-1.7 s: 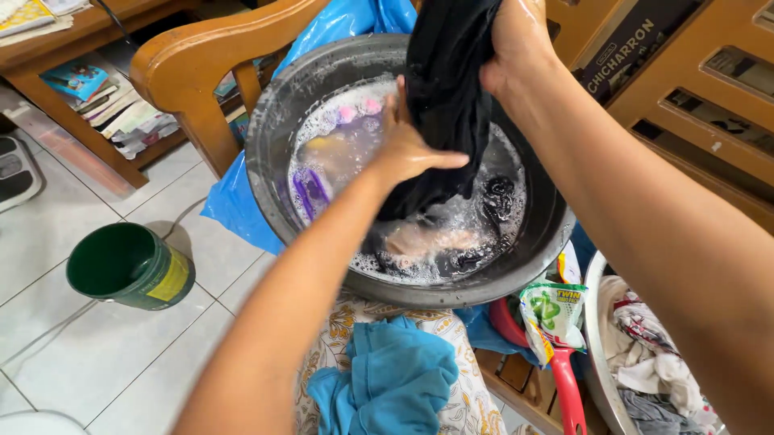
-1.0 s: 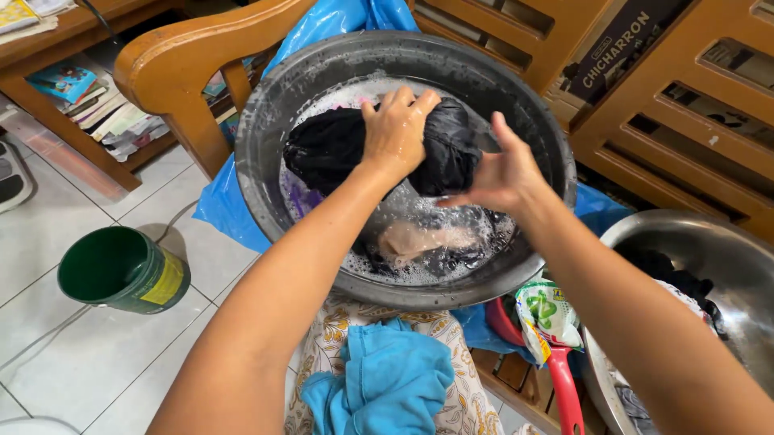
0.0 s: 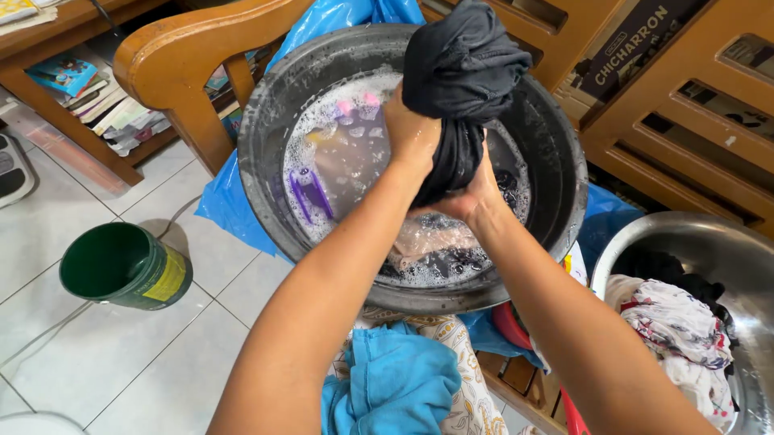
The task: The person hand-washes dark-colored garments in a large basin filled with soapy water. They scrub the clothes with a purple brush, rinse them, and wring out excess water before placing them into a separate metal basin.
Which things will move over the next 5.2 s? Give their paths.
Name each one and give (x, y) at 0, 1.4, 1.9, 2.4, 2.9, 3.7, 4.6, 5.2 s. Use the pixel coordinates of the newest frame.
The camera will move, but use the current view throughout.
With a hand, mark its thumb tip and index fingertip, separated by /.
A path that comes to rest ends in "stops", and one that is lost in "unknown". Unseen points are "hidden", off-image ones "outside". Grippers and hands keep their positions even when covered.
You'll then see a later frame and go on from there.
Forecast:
large black garment: (457, 103) (411, 141) (401, 85) (416, 101) (437, 150) (428, 173) (442, 121) (436, 88)
left hand: (437, 86)/(427, 71) (424, 117)/(422, 127) (423, 63)/(402, 74) (438, 84)/(417, 95) (455, 148)/(445, 131) (445, 168)/(437, 148) (443, 121)/(424, 128) (438, 67)/(413, 54)
right hand: (486, 121)/(418, 136) (476, 133)/(448, 133) (488, 147)/(481, 150) (480, 164)/(476, 167) (547, 101)/(481, 140) (491, 109)/(494, 116) (472, 140)/(443, 137) (466, 161)/(478, 168)

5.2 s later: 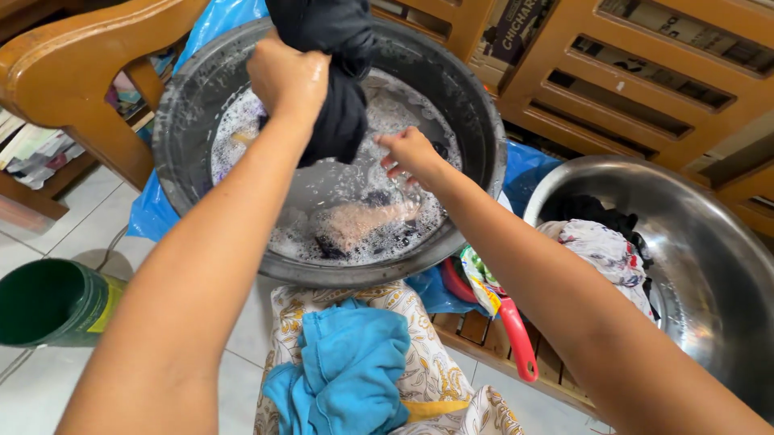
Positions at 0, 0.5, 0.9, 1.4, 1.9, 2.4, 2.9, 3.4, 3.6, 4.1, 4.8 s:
large black garment: (333, 73) (341, 81) (493, 157) (648, 233) (637, 200) (616, 214) stops
black shorts: (369, 239) (369, 239) (369, 239) (369, 239) (369, 239) (369, 239) (369, 239) (369, 239) (369, 239) (369, 239) (322, 195)
beige garment: (360, 221) (360, 221) (360, 221) (360, 221) (360, 221) (360, 221) (360, 221) (360, 221) (382, 214) (342, 186) (295, 94)
right hand: (378, 139)/(395, 145) (392, 184)/(389, 167) (586, 116)/(576, 100) (731, 244)/(705, 251) (628, 217)/(636, 228) (458, 161)/(459, 149) (380, 186)/(382, 180) (405, 178)/(401, 169) (410, 175)/(404, 165) (413, 174)/(405, 165) (384, 187)/(385, 180)

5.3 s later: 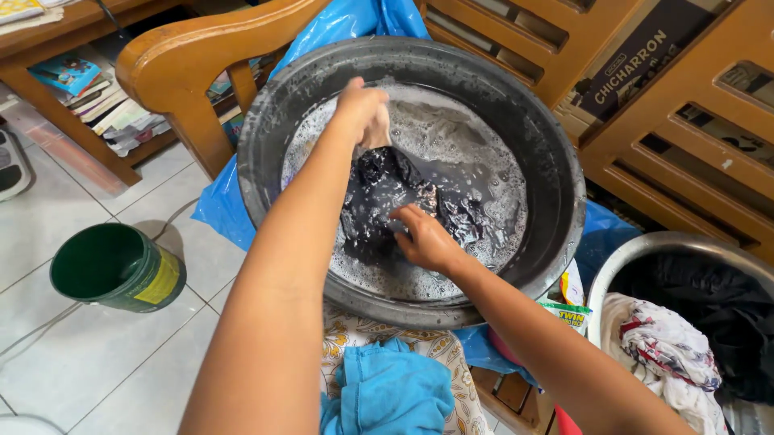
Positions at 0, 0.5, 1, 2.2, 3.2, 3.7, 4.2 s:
black shorts: (397, 205) (394, 200) (428, 212) (407, 185) (438, 193) (416, 189) (420, 195)
purple scrub brush: (312, 199) (312, 199) (312, 199) (306, 179) (418, 121) (443, 174) (433, 175)
left hand: (384, 96)/(381, 92) (366, 203)/(357, 198) (397, 241)/(376, 211) (321, 200)/(314, 194) (405, 140)/(408, 129) (446, 184)/(446, 166) (443, 194)/(433, 166)
right hand: (400, 237)/(393, 217) (374, 234)/(390, 220) (496, 127)/(478, 139) (473, 195)/(470, 196) (490, 191)/(483, 193) (493, 203)/(488, 202) (490, 203)/(487, 204)

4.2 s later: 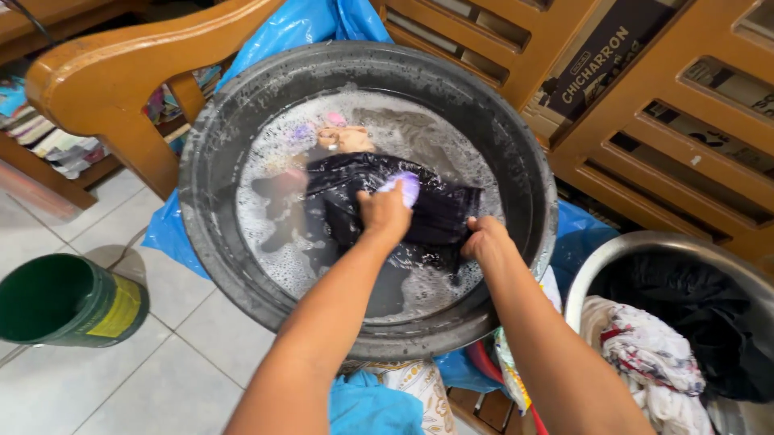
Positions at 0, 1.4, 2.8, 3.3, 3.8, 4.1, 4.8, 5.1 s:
purple scrub brush: (402, 188) (418, 193) (315, 144) (296, 173) (290, 121) (313, 107) (408, 146) (373, 172)
left hand: (414, 207)/(403, 179) (425, 215)/(412, 190) (320, 161)/(312, 147) (319, 189)/(313, 173) (310, 150)/(296, 130) (340, 139)/(323, 118) (419, 166)/(398, 153) (380, 188)/(366, 171)
right hand: (466, 211)/(464, 212) (470, 214)/(467, 214) (467, 208)/(462, 208) (453, 202)/(444, 204) (478, 161)/(457, 169) (456, 183)/(447, 184) (451, 173)/(445, 167) (467, 191)/(464, 188)

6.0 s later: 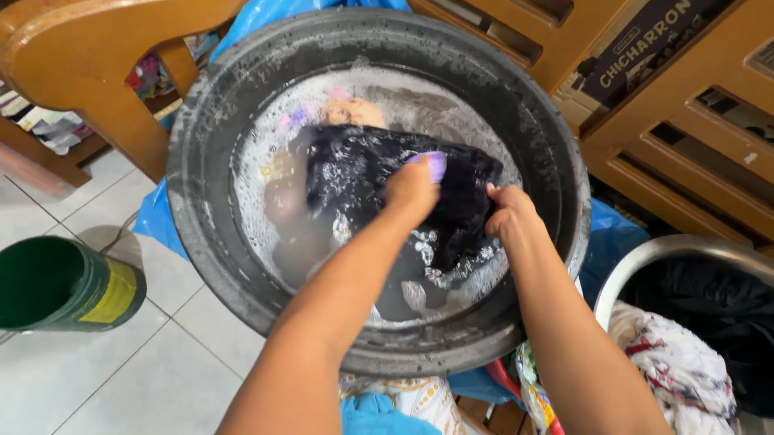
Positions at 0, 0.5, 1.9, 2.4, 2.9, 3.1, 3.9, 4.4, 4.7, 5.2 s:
black shorts: (405, 187) (414, 193) (388, 303) stops
purple scrub brush: (429, 168) (309, 138) (375, 113) (339, 128) (377, 93) (368, 78) (291, 109) (318, 152) (336, 157) (352, 164)
gray shorts: (417, 115) (417, 115) (426, 137) (416, 116) (449, 85) (454, 106) (378, 212) (381, 219) (391, 232) (383, 222)
left hand: (434, 185)/(427, 167) (334, 152)/(329, 134) (387, 146)/(389, 124) (369, 149)/(358, 124) (397, 121)/(395, 91) (374, 110)/(370, 90) (314, 137)/(320, 109) (338, 165)/(327, 134) (366, 196)/(365, 189) (403, 220)/(380, 202)
right hand: (487, 190)/(478, 189) (480, 178)/(463, 182) (430, 164)/(446, 163) (466, 87)/(463, 90) outside outside (463, 195)/(480, 176) (460, 233)/(464, 222) (446, 240)/(450, 221) (422, 190)/(424, 189)

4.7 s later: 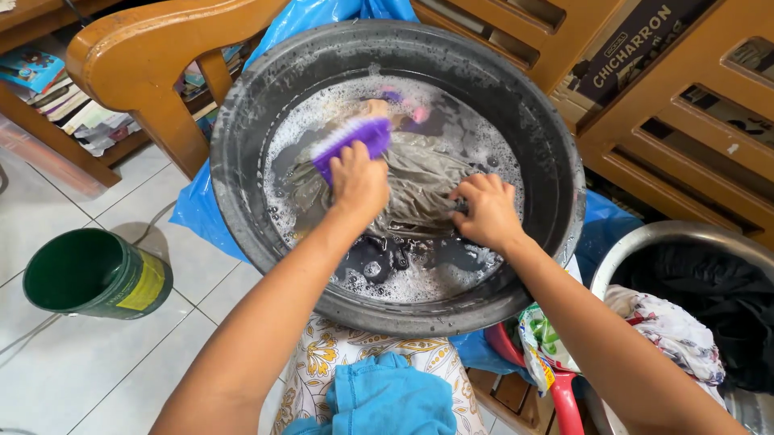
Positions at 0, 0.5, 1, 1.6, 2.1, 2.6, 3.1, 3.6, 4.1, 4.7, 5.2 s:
purple scrub brush: (352, 144) (367, 150) (325, 129) (302, 149) (320, 176) (316, 151) (361, 162) (319, 202) (308, 176) (468, 199) (483, 196)
gray shorts: (409, 187) (400, 182) (392, 173) (380, 176) (372, 187) (370, 176) (408, 188) (373, 188) (397, 189) (384, 198) (375, 191)
left hand: (379, 179)/(378, 173) (412, 200)/(392, 184) (367, 171)/(355, 167) (345, 185)/(339, 176) (349, 199)/(348, 188) (340, 178)/(337, 166) (388, 198)/(384, 194) (373, 245)/(348, 225) (340, 207)/(344, 190) (478, 191)/(473, 176) (451, 177)/(446, 175)
right hand: (451, 218)/(455, 201) (429, 174)/(431, 173) (422, 202)/(431, 157) (391, 166)/(389, 161) (366, 195)/(378, 159) (383, 210)/(393, 133) (365, 228)/(368, 220) (423, 212)/(433, 242) (487, 167)/(481, 167) (508, 203)/(500, 198) (506, 204)/(491, 202)

